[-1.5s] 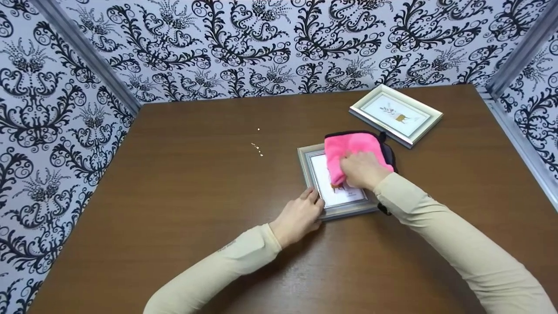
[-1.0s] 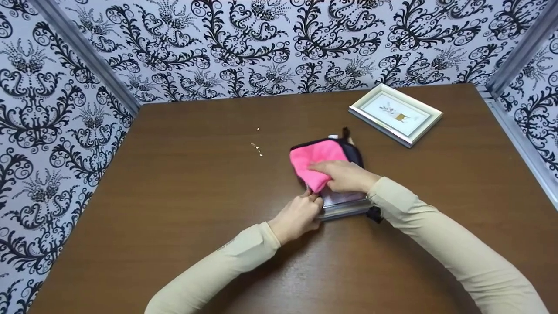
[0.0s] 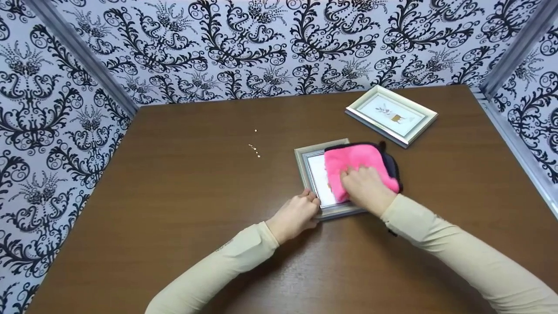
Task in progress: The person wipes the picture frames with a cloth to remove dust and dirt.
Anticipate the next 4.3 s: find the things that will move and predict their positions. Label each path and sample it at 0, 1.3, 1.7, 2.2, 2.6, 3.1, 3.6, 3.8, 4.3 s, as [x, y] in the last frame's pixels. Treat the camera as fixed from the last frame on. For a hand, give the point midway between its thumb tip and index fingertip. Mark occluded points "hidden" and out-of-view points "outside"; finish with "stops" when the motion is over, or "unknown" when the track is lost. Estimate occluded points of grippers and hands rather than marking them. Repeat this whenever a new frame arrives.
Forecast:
pink cloth with black trim: [359, 170] [337, 177] [324, 190] [363, 181] [355, 191] [330, 203] [358, 193] [375, 190] [371, 202]
left hand: [318, 219] [304, 152] stops
right hand: [348, 183] [330, 193] [328, 203] [355, 198] [344, 204] [331, 218] [358, 207] [366, 205] [366, 214]

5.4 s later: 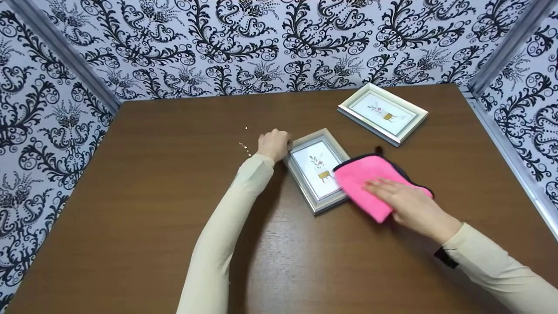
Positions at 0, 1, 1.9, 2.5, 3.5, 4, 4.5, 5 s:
pink cloth with black trim: [378, 186] [338, 221] [371, 191] [318, 185] [334, 200] [321, 183] [305, 172] [315, 189]
right hand: [382, 197] [333, 234] [374, 203] [310, 202] [333, 212] [316, 196] [293, 189] [297, 206]

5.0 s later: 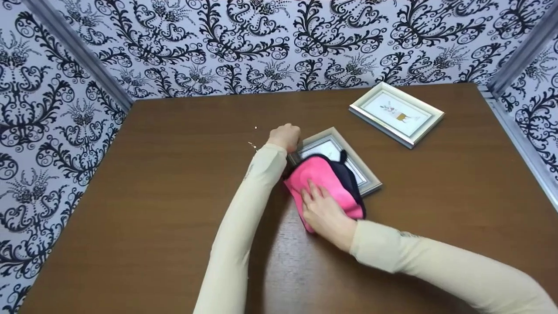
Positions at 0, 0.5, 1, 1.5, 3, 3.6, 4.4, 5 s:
pink cloth with black trim: [324, 191] [349, 215] [326, 179] [346, 199] [409, 137] [360, 132] [336, 145] [328, 156]
gray picture frame with flower print: [333, 167] [333, 164] [338, 160] [337, 160] [351, 180] [352, 191] stops
left hand: [296, 145] [298, 147] [300, 148] [299, 148] [342, 217] [324, 211] stops
right hand: [306, 208] [330, 230] [311, 197] [337, 212] [419, 139] [373, 139] [337, 157] [324, 170]

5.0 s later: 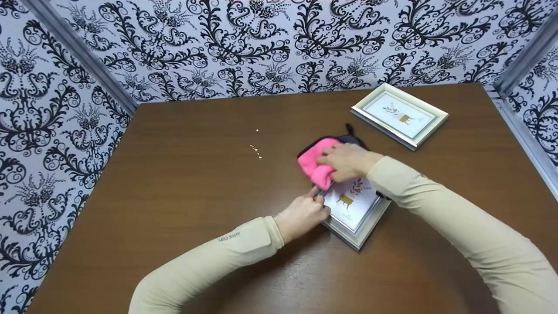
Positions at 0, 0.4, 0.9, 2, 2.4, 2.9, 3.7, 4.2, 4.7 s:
pink cloth with black trim: [329, 159] [335, 153] [348, 146] [348, 163] [355, 143] [334, 155] [346, 138] [383, 133] hidden
gray picture frame with flower print: [351, 195] [352, 196] [352, 195] [352, 195] [352, 194] [351, 195] [353, 193] [342, 178] hidden
right hand: [325, 173] [335, 165] [344, 160] [355, 175] [360, 153] [337, 168] [353, 147] [393, 128] unknown

